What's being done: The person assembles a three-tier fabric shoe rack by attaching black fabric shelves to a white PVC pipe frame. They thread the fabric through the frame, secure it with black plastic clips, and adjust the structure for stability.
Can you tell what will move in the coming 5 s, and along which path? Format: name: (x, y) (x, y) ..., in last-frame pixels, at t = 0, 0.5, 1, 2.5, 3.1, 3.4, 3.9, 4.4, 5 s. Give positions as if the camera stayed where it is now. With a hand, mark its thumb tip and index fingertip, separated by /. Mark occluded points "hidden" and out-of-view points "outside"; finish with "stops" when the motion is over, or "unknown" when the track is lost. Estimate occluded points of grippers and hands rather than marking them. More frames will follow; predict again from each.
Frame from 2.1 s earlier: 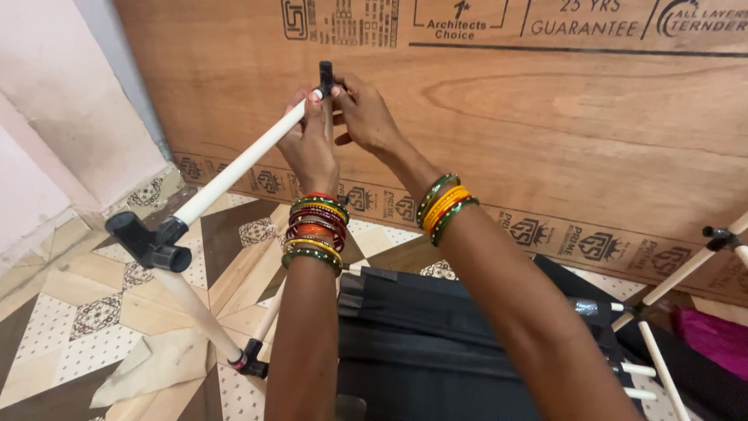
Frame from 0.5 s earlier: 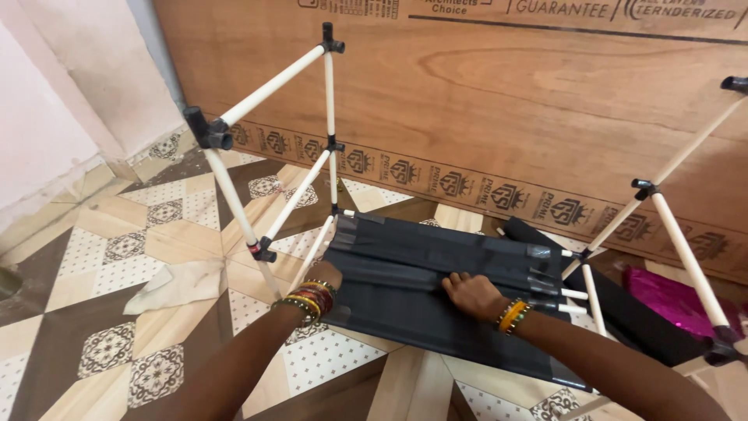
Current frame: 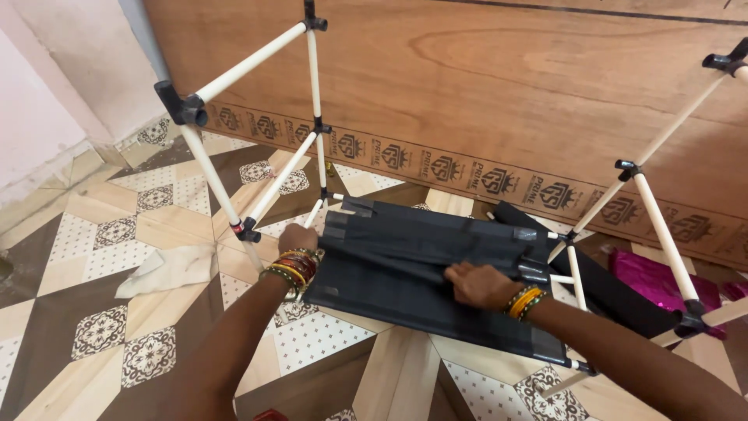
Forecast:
white pipe rack frame with black connectors: (438, 228) (438, 228) (438, 228) (438, 228) (438, 228) (438, 228) (438, 228) (438, 228) (448, 240)
black fabric shelf with taped corners: (427, 255) (432, 264) (433, 264) (435, 238) (437, 209) (439, 203) (441, 203) (441, 203) (450, 205)
left hand: (312, 231)/(307, 238) (316, 248)/(315, 247) (316, 257)/(312, 253) (321, 160)/(323, 148) (325, 131)/(322, 118) (324, 132)/(325, 123) (326, 129)/(324, 120) (332, 131)/(329, 120) (323, 131)/(312, 112)
right hand: (452, 293)/(451, 278) (483, 267)/(478, 258) (556, 283)/(547, 264) (518, 197)/(520, 179) (439, 159)/(409, 130) (440, 153)/(408, 127) (438, 155)/(409, 127) (443, 154)/(411, 125) (446, 152)/(420, 129)

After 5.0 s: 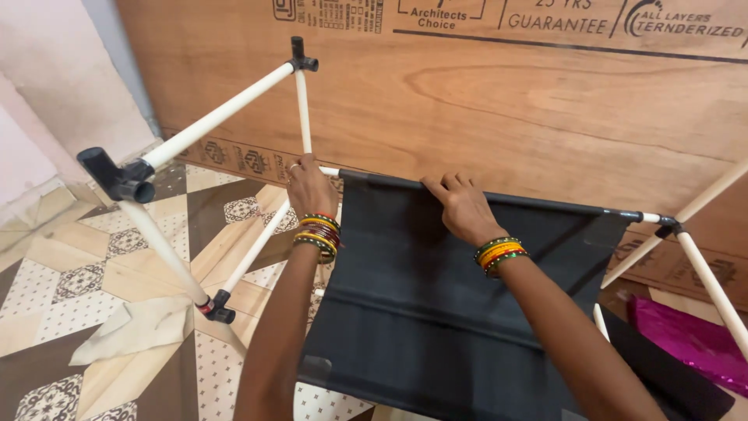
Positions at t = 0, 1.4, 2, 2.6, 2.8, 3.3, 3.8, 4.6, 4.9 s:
white pipe rack frame with black connectors: (456, 298) (456, 298) (465, 303) (459, 302) (461, 298) (458, 293) (491, 295) (487, 299) (478, 291)
black fabric shelf with taped corners: (458, 260) (468, 260) (470, 260) (461, 260) (451, 257) (453, 254) (449, 249) (484, 269) (467, 266)
left hand: (320, 176)/(309, 156) (328, 181)/(330, 170) (355, 153)/(346, 144) (657, 220)/(662, 212) (645, 222)/(646, 224) (657, 245)/(660, 231) (611, 354)/(608, 339) (708, 419)/(721, 400) (705, 403)/(698, 395)
right hand: (454, 202)/(426, 178) (429, 190)/(427, 180) (582, 162)/(593, 160) (703, 211)/(695, 206) (687, 216)/(683, 211) (668, 211)/(684, 204) (654, 274)/(660, 225) outside (735, 406)/(703, 378)

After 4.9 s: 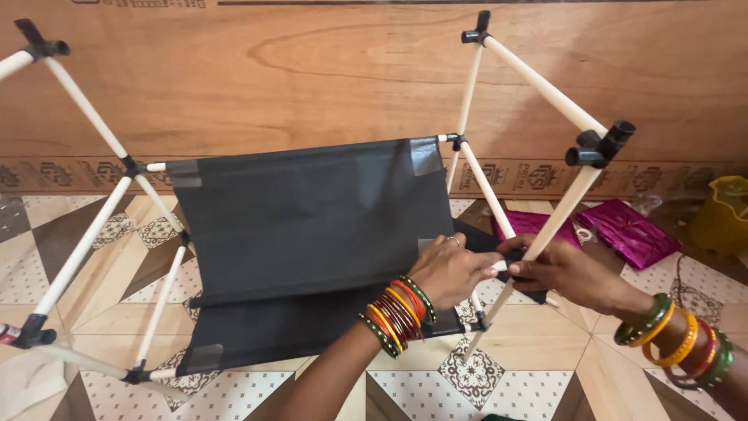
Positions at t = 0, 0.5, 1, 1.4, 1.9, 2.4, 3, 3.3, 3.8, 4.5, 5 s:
white pipe rack frame with black connectors: (321, 240) (309, 238) (308, 233) (295, 238) (295, 238) (317, 244) (360, 244) (354, 244) (359, 249) (354, 251) (363, 251)
black fabric shelf with taped corners: (318, 222) (285, 209) (289, 209) (287, 212) (273, 228) (273, 228) (332, 233) (356, 223) (350, 234) (357, 234) (365, 236)
left hand: (495, 271)/(496, 267) (479, 270)/(471, 270) (479, 268)/(472, 265) (479, 263)/(477, 230) outside (99, 297)/(118, 294) (163, 290)/(174, 280) (161, 289)/(161, 273) (164, 286)/(165, 269) (166, 282)/(166, 268) (174, 279)/(171, 264)
right hand: (514, 266)/(500, 254) (496, 263)/(486, 248) (489, 263)/(487, 248) (510, 278)/(515, 247) (394, 324)/(384, 270) (540, 249)/(539, 244) (227, 287)/(206, 259) (203, 265)/(202, 248) (206, 293)/(200, 277) (198, 294)/(198, 288) (196, 288)/(201, 290)

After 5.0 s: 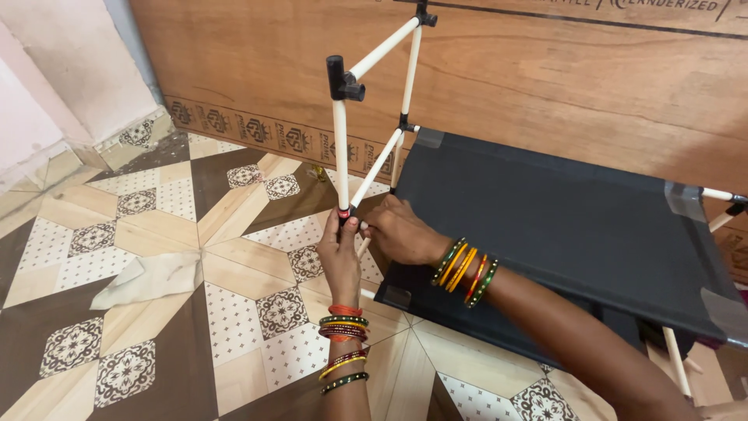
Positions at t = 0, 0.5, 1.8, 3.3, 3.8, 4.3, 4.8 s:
white pipe rack frame with black connectors: (549, 246) (543, 247) (541, 242) (501, 231) (482, 241) (498, 233) (503, 229)
black fabric shelf with taped corners: (552, 232) (546, 232) (548, 224) (474, 175) stops
left hand: (354, 219)/(349, 206) (354, 221)/(343, 205) (352, 222)/(345, 214) (399, 96)/(386, 100) (384, 106)/(367, 113) (418, 123)/(382, 104) (297, 224)/(292, 233)
right hand: (371, 232)/(370, 235) (362, 231)/(355, 199) (500, 285)/(491, 250) (710, 179)/(710, 200) (685, 204)/(701, 204) (687, 188)/(736, 173) (738, 362)/(740, 365)

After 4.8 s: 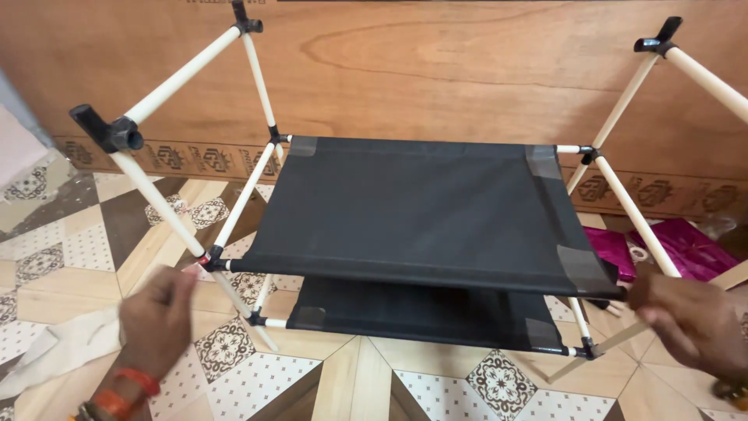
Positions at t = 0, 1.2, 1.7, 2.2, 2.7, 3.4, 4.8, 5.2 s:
white pipe rack frame with black connectors: (421, 228) (388, 216) (425, 240) stops
plain black fabric shelf with rods: hidden (581, 285) (561, 267) (534, 246) (530, 273) (696, 97) (469, 124) (443, 141)
left hand: (193, 272)/(193, 281) (175, 211)/(191, 209) (198, 229)/(114, 227) (406, 253)/(407, 212) (392, 240)/(402, 217) (396, 236)/(404, 222) (283, 125)/(295, 135) (254, 109)/(274, 104)
right hand: (633, 314)/(637, 315) (668, 201)/(587, 190) (569, 247)/(578, 257) (566, 266)/(577, 268) (580, 265)/(590, 264) (653, 235)/(662, 222) (561, 157)/(557, 137) (529, 178)/(538, 138)

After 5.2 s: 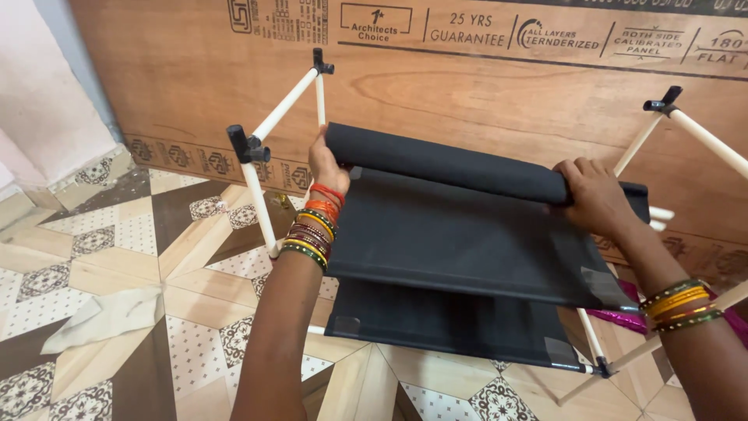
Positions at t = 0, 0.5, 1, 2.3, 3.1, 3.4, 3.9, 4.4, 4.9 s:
plain black fabric shelf with rods: (473, 170) (467, 216) (454, 255) (471, 234) (466, 219) (450, 210) (461, 219) (460, 220) (459, 211)
left hand: (318, 128)/(334, 125) (322, 161)/(333, 156) (341, 219)/(326, 202) (339, 186)/(351, 179) (337, 143)/(338, 137) (342, 134)/(348, 117) (320, 156)/(321, 136) (318, 162)/(314, 150) (313, 137)/(303, 128)
right hand: (547, 208)/(557, 175) (530, 265)/(541, 233) (527, 247)/(531, 226) (560, 239)/(546, 219) (565, 291)/(531, 275) (531, 271)/(519, 242) (548, 178)/(550, 155) (564, 179)/(602, 166) (584, 188)/(597, 184)

